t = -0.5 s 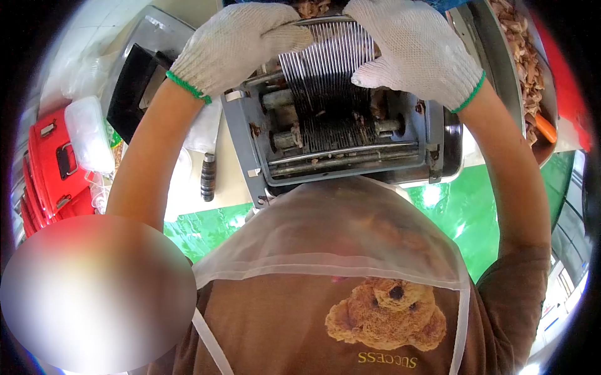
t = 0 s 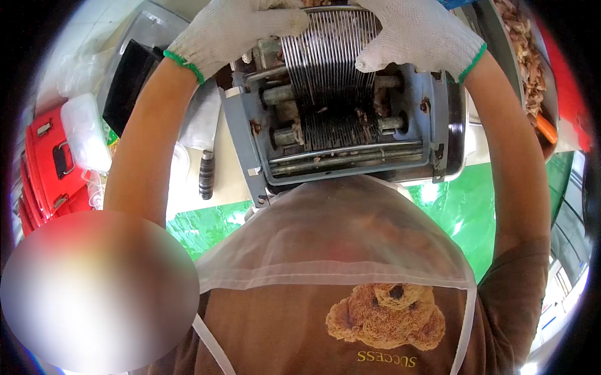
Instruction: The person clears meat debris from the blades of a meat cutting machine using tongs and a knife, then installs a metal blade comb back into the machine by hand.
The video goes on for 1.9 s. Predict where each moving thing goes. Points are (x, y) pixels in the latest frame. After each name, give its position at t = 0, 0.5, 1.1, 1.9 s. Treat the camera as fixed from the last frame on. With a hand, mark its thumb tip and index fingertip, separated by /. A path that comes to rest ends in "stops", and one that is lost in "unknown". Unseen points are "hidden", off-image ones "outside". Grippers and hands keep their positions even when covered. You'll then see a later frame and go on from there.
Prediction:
left hand: (304, 22)/(294, 22) (321, 62)/(292, 8) (310, 75)/(289, 4) (306, 60)/(312, 1)

